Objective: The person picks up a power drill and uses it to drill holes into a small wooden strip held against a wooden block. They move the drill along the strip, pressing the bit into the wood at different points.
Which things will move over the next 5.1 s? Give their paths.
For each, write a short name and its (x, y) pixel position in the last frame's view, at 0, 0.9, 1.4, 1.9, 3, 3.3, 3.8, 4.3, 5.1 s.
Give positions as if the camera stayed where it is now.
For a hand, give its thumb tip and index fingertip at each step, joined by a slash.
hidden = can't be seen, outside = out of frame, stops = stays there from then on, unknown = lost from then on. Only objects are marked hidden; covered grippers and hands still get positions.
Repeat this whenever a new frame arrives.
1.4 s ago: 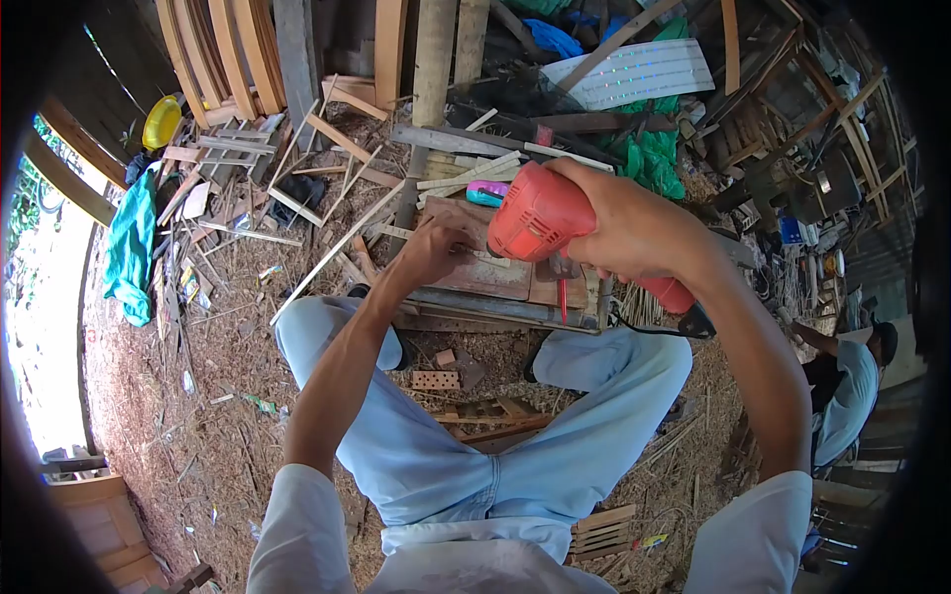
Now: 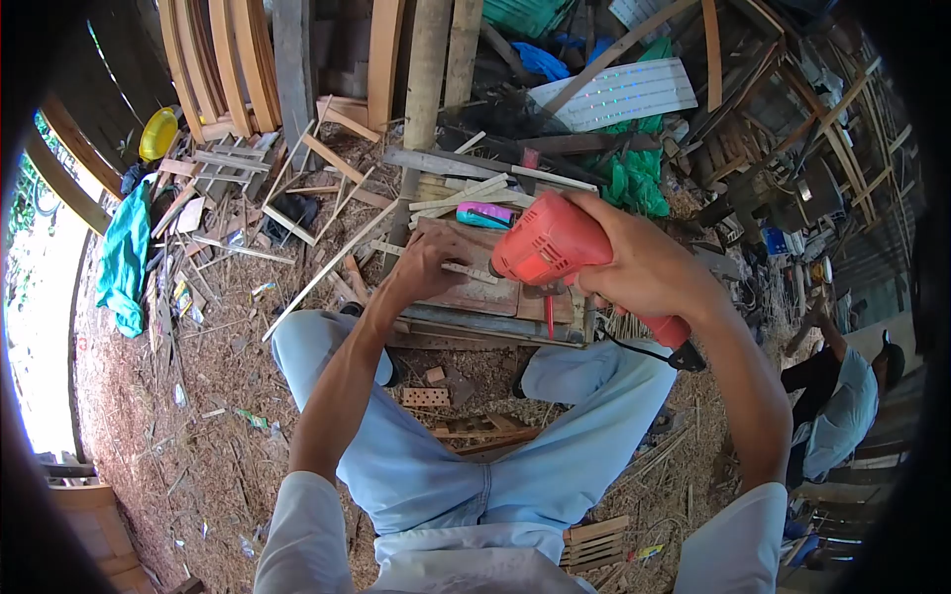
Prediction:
red power drill: (562, 245) (555, 243) (545, 236) (542, 240) (543, 239) (545, 240) (565, 242) (564, 248) (558, 249)
right hand: (588, 273)/(571, 198) (580, 270)/(556, 195) (567, 260)/(541, 188) (565, 264)/(536, 192) (562, 266)/(538, 195) (569, 265)/(546, 190) (587, 277)/(576, 200) (585, 279)/(573, 210) (579, 277)/(559, 200)

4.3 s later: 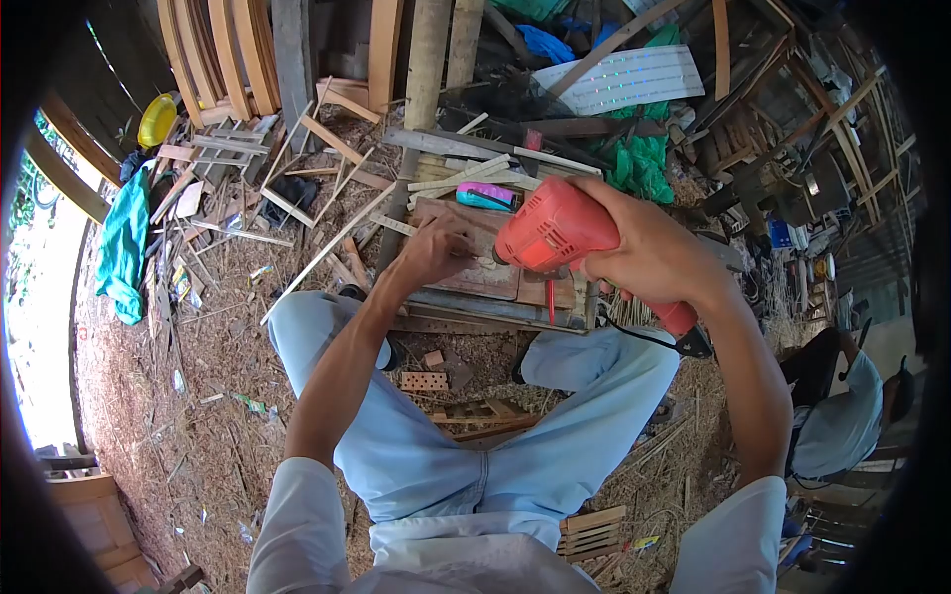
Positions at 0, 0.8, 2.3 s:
right hand: (588, 263)/(576, 191) (582, 260)/(562, 180) (573, 261)/(552, 182)

